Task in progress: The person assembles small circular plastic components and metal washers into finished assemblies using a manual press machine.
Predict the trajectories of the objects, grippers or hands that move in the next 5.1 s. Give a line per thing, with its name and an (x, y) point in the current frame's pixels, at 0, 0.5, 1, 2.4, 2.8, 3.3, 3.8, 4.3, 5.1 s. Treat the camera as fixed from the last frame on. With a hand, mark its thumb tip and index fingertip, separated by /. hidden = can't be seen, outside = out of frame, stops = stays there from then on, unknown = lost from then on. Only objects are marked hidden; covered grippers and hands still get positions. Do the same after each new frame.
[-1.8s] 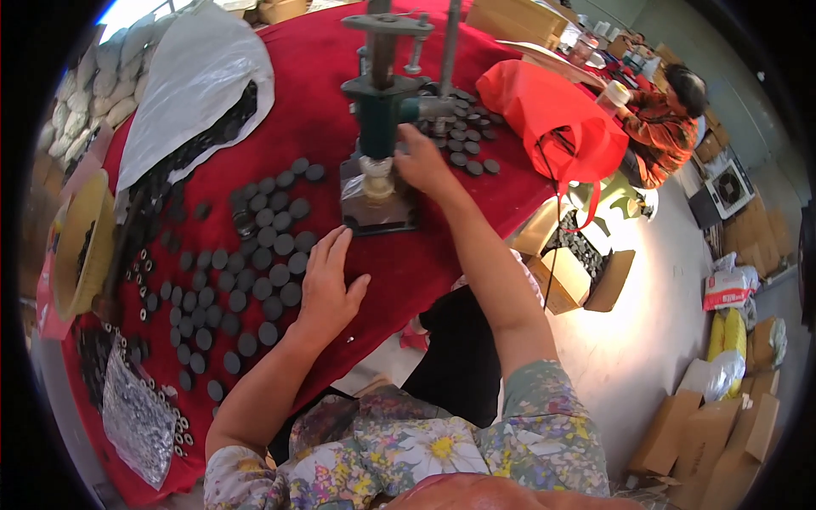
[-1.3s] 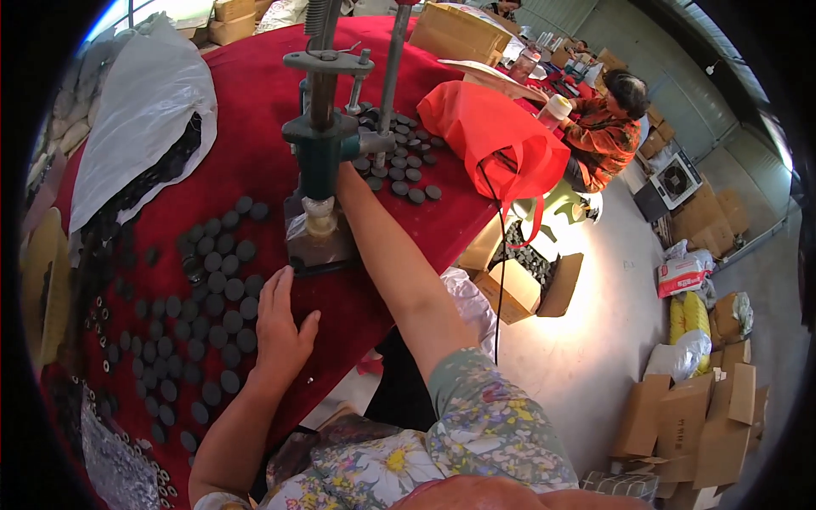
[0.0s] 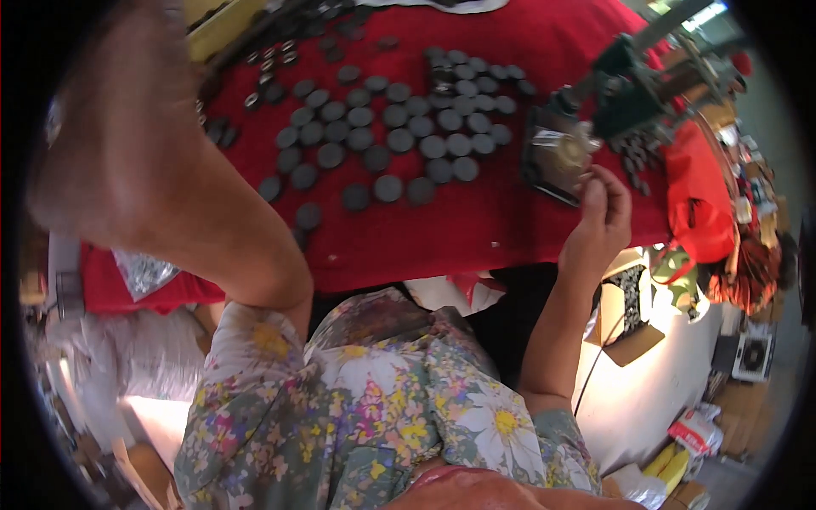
metal press lever with red knob: (699, 74) (699, 74) (699, 74) (700, 87) (707, 110) (692, 201) (717, 179) (726, 165) (729, 174)
dark gray plastic disc: hidden hidden (484, 173) (561, 150) (549, 140) (553, 139) (564, 146) (564, 146) (585, 146)
dark gray plastic disc: hidden hidden hidden hidden hidden hidden (497, 133) (502, 133) (554, 133)
right hand: (593, 182)/(594, 166) (322, 241)/(303, 226) (480, 190)/(493, 155) (730, 58)/(700, 52) unknown

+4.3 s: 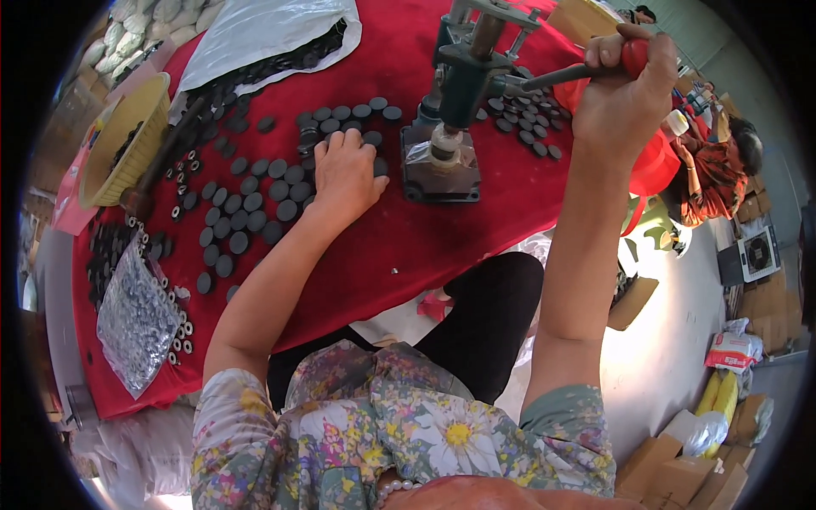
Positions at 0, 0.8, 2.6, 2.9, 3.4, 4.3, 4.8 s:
metal press lever with red knob: (571, 73) (593, 83) (564, 90) (561, 79) (560, 75) (544, 119) (582, 93)
dark gray plastic disc: (442, 152) (465, 141) hidden hidden hidden hidden hidden
dark gray plastic disc: (379, 167) (429, 143) hidden hidden hidden hidden hidden
dark gray plastic disc: hidden hidden (427, 156) (430, 155) (433, 142) (446, 152) (446, 152)
dark gray plastic disc: hidden hidden hidden hidden hidden (371, 176) (429, 154)
left hand: (379, 180)/(368, 157) (446, 162)/(428, 133) (429, 167)/(424, 123) (434, 168)/(428, 119) (448, 163)/(432, 111) (371, 191)/(361, 169) (431, 170)/(420, 146)
right hand: (665, 44)/(625, 33) (664, 58)/(616, 37) (670, 117)/(630, 84) (671, 97)/(626, 69) (670, 102)/(626, 71) (640, 184)/(615, 142) (656, 110)/(626, 87)

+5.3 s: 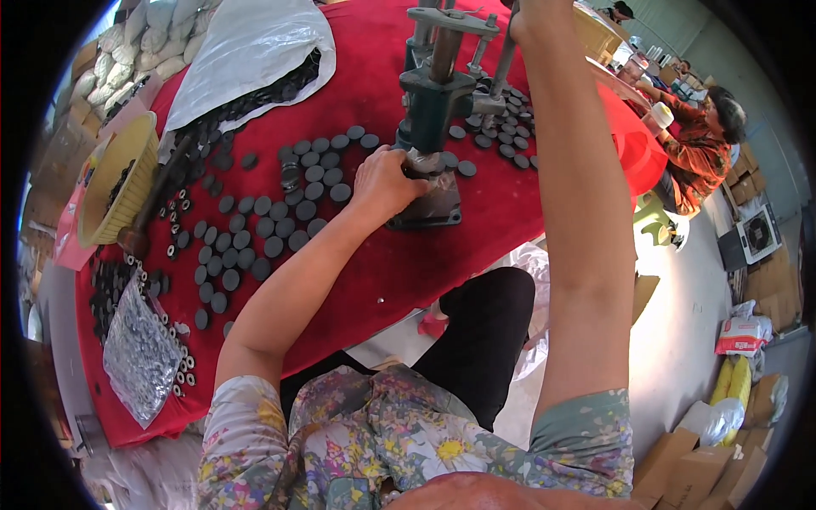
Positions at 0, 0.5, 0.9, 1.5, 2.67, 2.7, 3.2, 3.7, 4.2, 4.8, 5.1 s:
metal press lever with red knob: (507, 48) (525, 107) (522, 143) (525, 117) (526, 122) (526, 132) stops
dark gray plastic disc: hidden hidden hidden (342, 198) (400, 171) (398, 171) (417, 175) (417, 175) (431, 175) hidden hidden
dark gray plastic disc: hidden hidden hidden hidden hidden hidden (372, 140) (368, 169) (401, 173) stops
left hand: (424, 187)/(407, 169) (401, 189)/(386, 159) (353, 205)/(347, 177) (342, 211)/(337, 187) (419, 186)/(404, 157) (414, 187)/(400, 157) (372, 150)/(368, 132) (370, 178)/(362, 158) (419, 189)/(401, 165) stops
right hand: outside (605, 118)/(576, 109) (591, 216)/(571, 181) (639, 164)/(584, 105) (605, 184)/(577, 138) (594, 206)/(566, 161) (590, 210)/(565, 169) (599, 211)/(565, 160) (592, 205)/(571, 158) stops

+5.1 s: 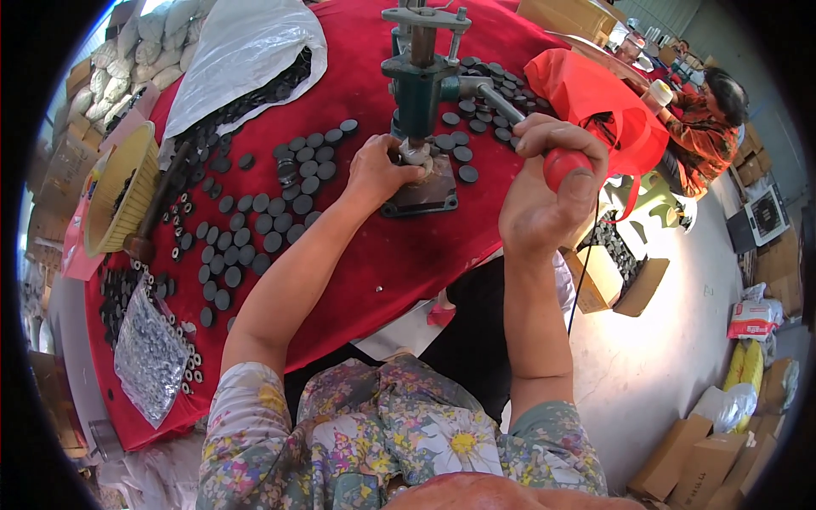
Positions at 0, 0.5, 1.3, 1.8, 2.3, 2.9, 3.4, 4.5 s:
metal press lever with red knob: (511, 112) (511, 134) (499, 35) (505, 36) (513, 147) (521, 66) (499, 39) (515, 148)
dark gray plastic disc: (398, 157) (416, 163) hidden hidden hidden hidden hidden hidden
dark gray plastic disc: hidden (328, 151) (399, 160) (409, 156) (420, 163) (420, 163) (420, 163) hidden
dark gray plastic disc: hidden hidden (351, 125) (351, 125) (351, 125) (355, 128) (403, 163) (411, 161)
left hand: (418, 174)/(399, 150) (353, 163)/(340, 133) (414, 175)/(401, 147) (423, 175)/(409, 146) (342, 153)/(333, 132) (356, 141)/(345, 125) (407, 182)/(396, 162) (356, 146)/(347, 127)
right hand: (583, 177)/(558, 133) (556, 203)/(541, 173) outside outside (533, 228)/(537, 209) (575, 5)/(550, 1) outside (526, 235)/(536, 206)

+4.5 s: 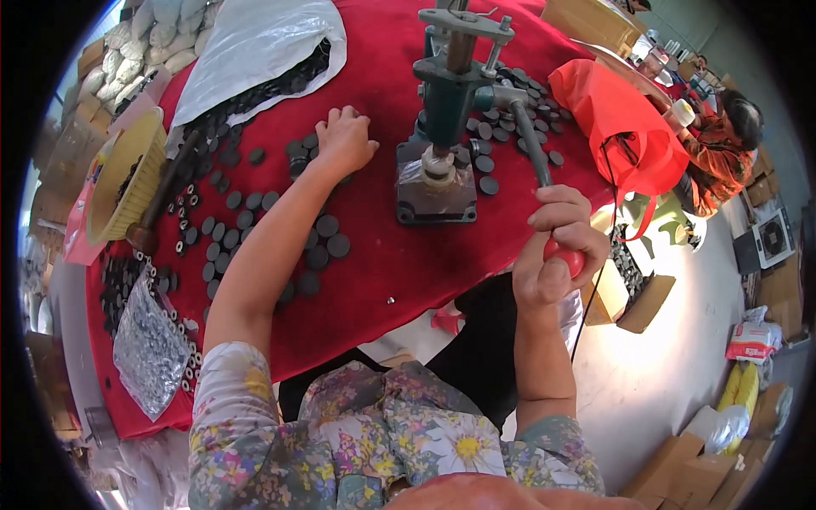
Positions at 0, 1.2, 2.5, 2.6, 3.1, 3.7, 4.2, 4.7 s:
metal press lever with red knob: (539, 163) (521, 46) (532, 164) (544, 152) (521, 45) (529, 21) stops
dark gray plastic disc: hidden (420, 157) (435, 169) stops
dark gray plastic disc: hidden hidden (338, 154) (349, 157) (385, 180) (343, 246) stops
left hand: (372, 146)/(364, 125) (432, 177)/(421, 149) (351, 160)/(346, 142) (362, 168)/(359, 150) (402, 194)/(399, 175) (355, 261)/(353, 218) (352, 261)/(351, 228) (351, 259)/(345, 225)
right hand: (550, 262)/(562, 231) outside (549, 273)/(552, 235) (573, 261)/(568, 193) outside (499, 191)/(515, 160) (496, 155)/(503, 131) (494, 141)/(498, 123)

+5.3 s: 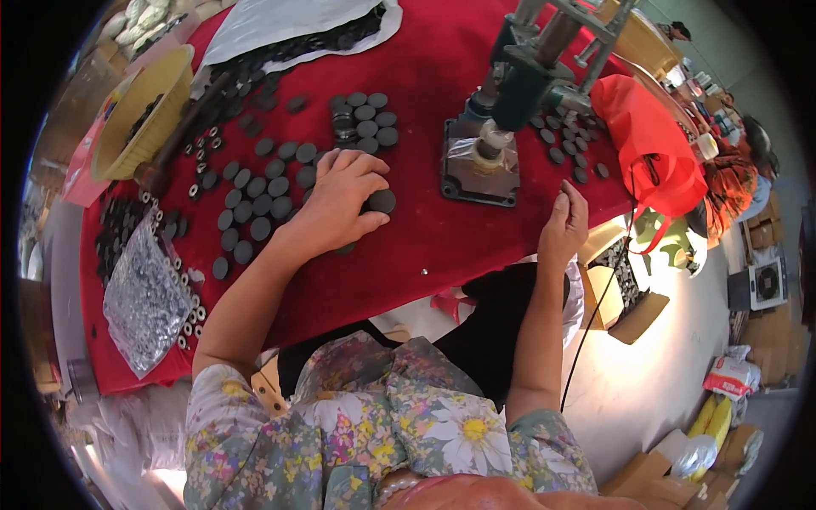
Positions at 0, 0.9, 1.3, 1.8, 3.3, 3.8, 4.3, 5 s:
metal press lever with red knob: (609, 38) (609, 38) (609, 38) (628, 63) (611, 55) (617, 69) (607, 172) (618, 72)
dark gray plastic disc: (488, 149) (513, 145) (520, 145) (520, 145) hidden hidden hidden hidden
dark gray plastic disc: (381, 201) (477, 145) (468, 144) (475, 147) (510, 143) hidden hidden hidden
dark gray plastic disc: hidden hidden hidden hidden (467, 147) (485, 146) stops
left hand: (377, 221)/(383, 190) (488, 162)/(477, 136) (487, 162)/(474, 134) (488, 163)/(482, 131) (465, 158)/(459, 135) (489, 163)/(480, 130) (471, 160)/(464, 121) (390, 129)/(379, 110)
right hand: (564, 196)/(565, 183) (557, 194)/(557, 183) (642, 102)/(631, 89) outside outside outside (617, 247)/(604, 227) unknown

